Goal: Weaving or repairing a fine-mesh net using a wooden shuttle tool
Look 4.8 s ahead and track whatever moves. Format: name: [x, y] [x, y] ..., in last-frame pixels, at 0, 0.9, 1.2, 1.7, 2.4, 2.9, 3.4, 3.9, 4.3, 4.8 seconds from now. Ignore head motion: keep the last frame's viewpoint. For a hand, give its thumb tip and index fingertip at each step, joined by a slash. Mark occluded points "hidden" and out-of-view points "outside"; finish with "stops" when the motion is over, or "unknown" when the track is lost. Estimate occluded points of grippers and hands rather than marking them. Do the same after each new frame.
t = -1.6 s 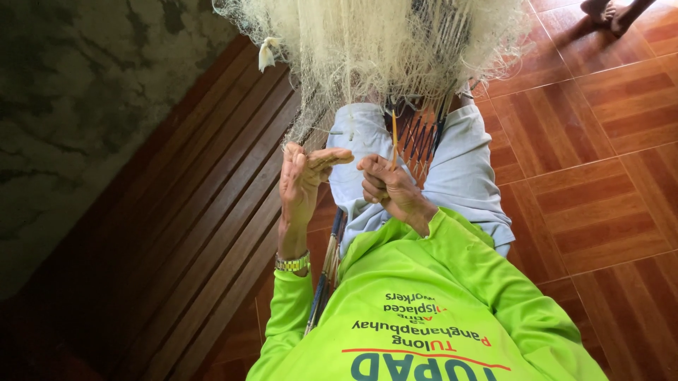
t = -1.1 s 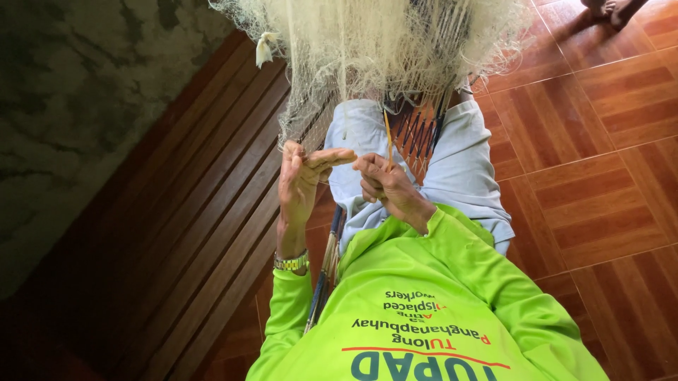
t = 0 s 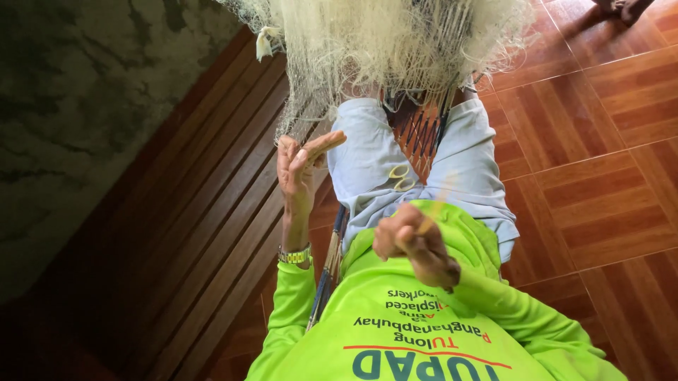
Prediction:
wooden netting shuttle: [432, 212] [376, 195] [381, 182] [379, 123] [389, 119] [387, 121] [387, 122] [385, 123] [412, 128] [396, 144]
left hand: [295, 150]/[295, 150] [295, 150]/[302, 160] [301, 151]/[299, 170] [302, 151]/[304, 169] [301, 150]/[304, 136] [298, 147]/[304, 142] [281, 143]/[294, 153] [282, 145]/[296, 155] [283, 146]/[295, 164] [289, 151]/[303, 168]
right hand: [414, 230]/[401, 246] [363, 221]/[348, 234] [362, 196]/[348, 190] [359, 140]/[352, 138] [365, 138]/[363, 137] [362, 141]/[360, 138] [362, 140]/[361, 139] [361, 142]/[359, 141] [387, 149]/[378, 141] [390, 161]/[369, 162]

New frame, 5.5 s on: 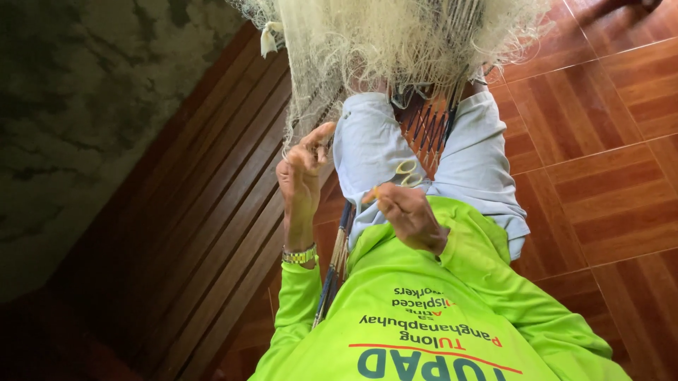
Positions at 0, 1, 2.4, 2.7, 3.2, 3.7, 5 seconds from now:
wooden netting shuttle: [379, 198] [284, 264] [361, 156] [354, 153] [345, 155] [322, 162] [371, 137]
left hand: [289, 150]/[314, 172] [330, 158]/[298, 158] [297, 148]/[307, 157] [301, 149]/[309, 160] [303, 149]/[312, 159] [316, 155]/[326, 162] [323, 151]/[314, 161]
right hand: [387, 194]/[370, 200] [315, 273]/[303, 285] [370, 165]/[359, 146] [367, 163]/[351, 146] [357, 161]/[346, 151] [335, 165]/[324, 152] [380, 144]/[369, 132]

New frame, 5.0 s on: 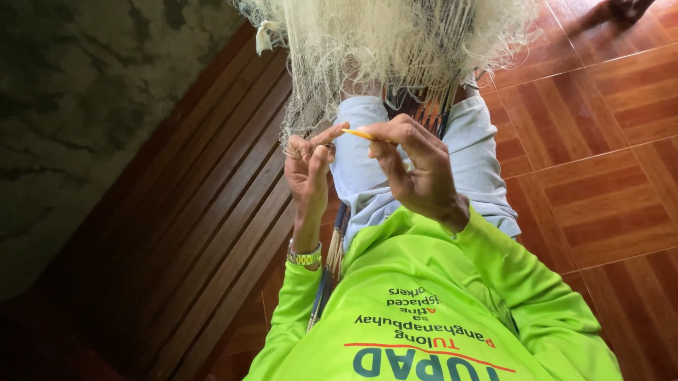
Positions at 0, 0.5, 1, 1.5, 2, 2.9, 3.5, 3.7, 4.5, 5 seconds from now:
wooden netting shuttle: [366, 135] [359, 133] [341, 123] [344, 122] [342, 134] [348, 124] [347, 124] [346, 134] [343, 130] [338, 170]
right hand: [375, 142]/[364, 131] [387, 125]/[369, 123] [363, 121]/[348, 114] [365, 114]/[354, 112] [363, 124]/[354, 120] [368, 114]/[358, 112] [364, 115]/[358, 112] [362, 122]/[357, 122] [360, 118]/[357, 119] [354, 158]/[353, 160]

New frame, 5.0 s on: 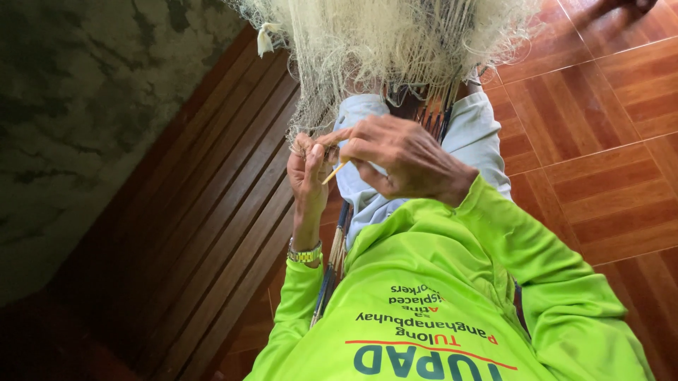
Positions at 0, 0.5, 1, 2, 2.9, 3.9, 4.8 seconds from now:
wooden netting shuttle: [338, 169] [367, 172] [450, 200] [388, 171] [374, 218] [356, 201] [356, 159]
white fine-mesh net: [382, 43] [381, 44] [376, 44] [379, 44] [379, 45] [367, 35] [372, 35]
left hand: [316, 149]/[311, 159] [322, 158]/[306, 161] [304, 149]/[299, 161] [303, 145]/[299, 158] [307, 148]/[303, 161] [292, 149]/[308, 161] [291, 151]/[311, 162]
right hand: [354, 157]/[353, 159] [350, 171]/[337, 160] [442, 207]/[394, 176] [373, 183]/[364, 189] [362, 217]/[339, 208] [359, 214]/[326, 194] [364, 166]/[347, 150]

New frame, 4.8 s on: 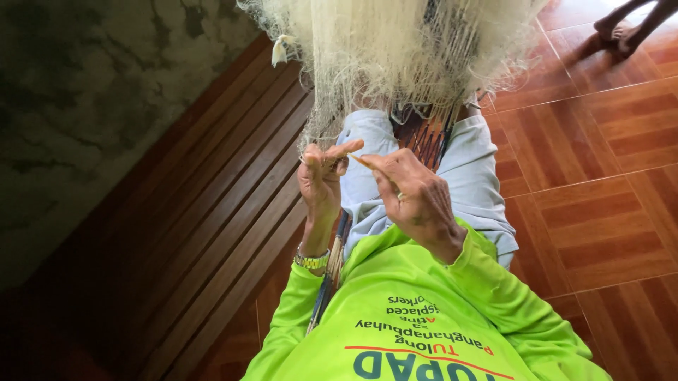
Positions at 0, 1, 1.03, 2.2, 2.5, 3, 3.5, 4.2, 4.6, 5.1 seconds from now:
wooden netting shuttle: [368, 165] [352, 157] [353, 157] [352, 159] [351, 161] [350, 162] [347, 162] [358, 168] [410, 151] [425, 119]
left hand: [303, 154]/[320, 167] [300, 157]/[321, 169] [299, 157]/[320, 169] [305, 160]/[327, 170] [299, 157]/[325, 169] [296, 156]/[324, 168] [311, 164]/[332, 173] [339, 169]/[349, 173] [346, 166]/[340, 176] [335, 169]/[321, 171]
right hand: [375, 173]/[360, 156] [371, 163]/[358, 152] [372, 164]/[359, 152] [372, 164]/[361, 157] [369, 165]/[358, 157] [367, 166]/[357, 157] [352, 172]/[348, 152] [355, 165]/[356, 160] [385, 151]/[382, 145] [430, 131]/[413, 121]

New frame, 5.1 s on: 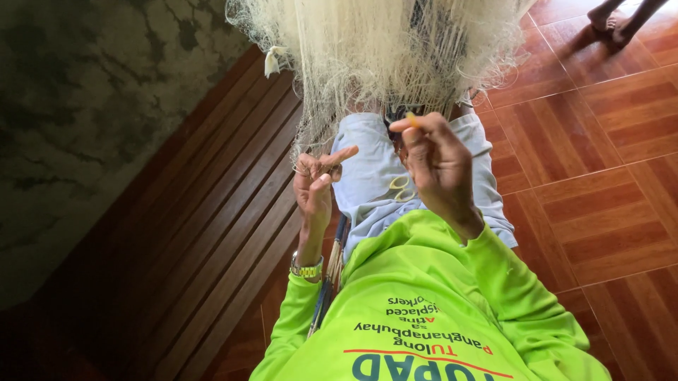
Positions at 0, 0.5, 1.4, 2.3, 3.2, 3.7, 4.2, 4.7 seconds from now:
wooden netting shuttle: [413, 121] [403, 174] [440, 141] [448, 137] [397, 152] [394, 148] [397, 145] [400, 144]
white fine-mesh net: [376, 53] [375, 56] [380, 53] [380, 49] [386, 38] [384, 40] stops
left hand: [328, 173]/[315, 176] [326, 174]/[313, 179] [323, 166]/[315, 180] [316, 167]/[315, 178] [298, 157]/[311, 158] [291, 153]/[305, 158] [313, 150]/[315, 156] [311, 148]/[315, 152]
right hand: [418, 132]/[401, 123] [386, 189]/[376, 199] [405, 146]/[395, 152] [416, 139]/[404, 144] [371, 138]/[369, 138] [368, 139]/[366, 138] [371, 136]/[369, 136] [373, 136]/[371, 136]

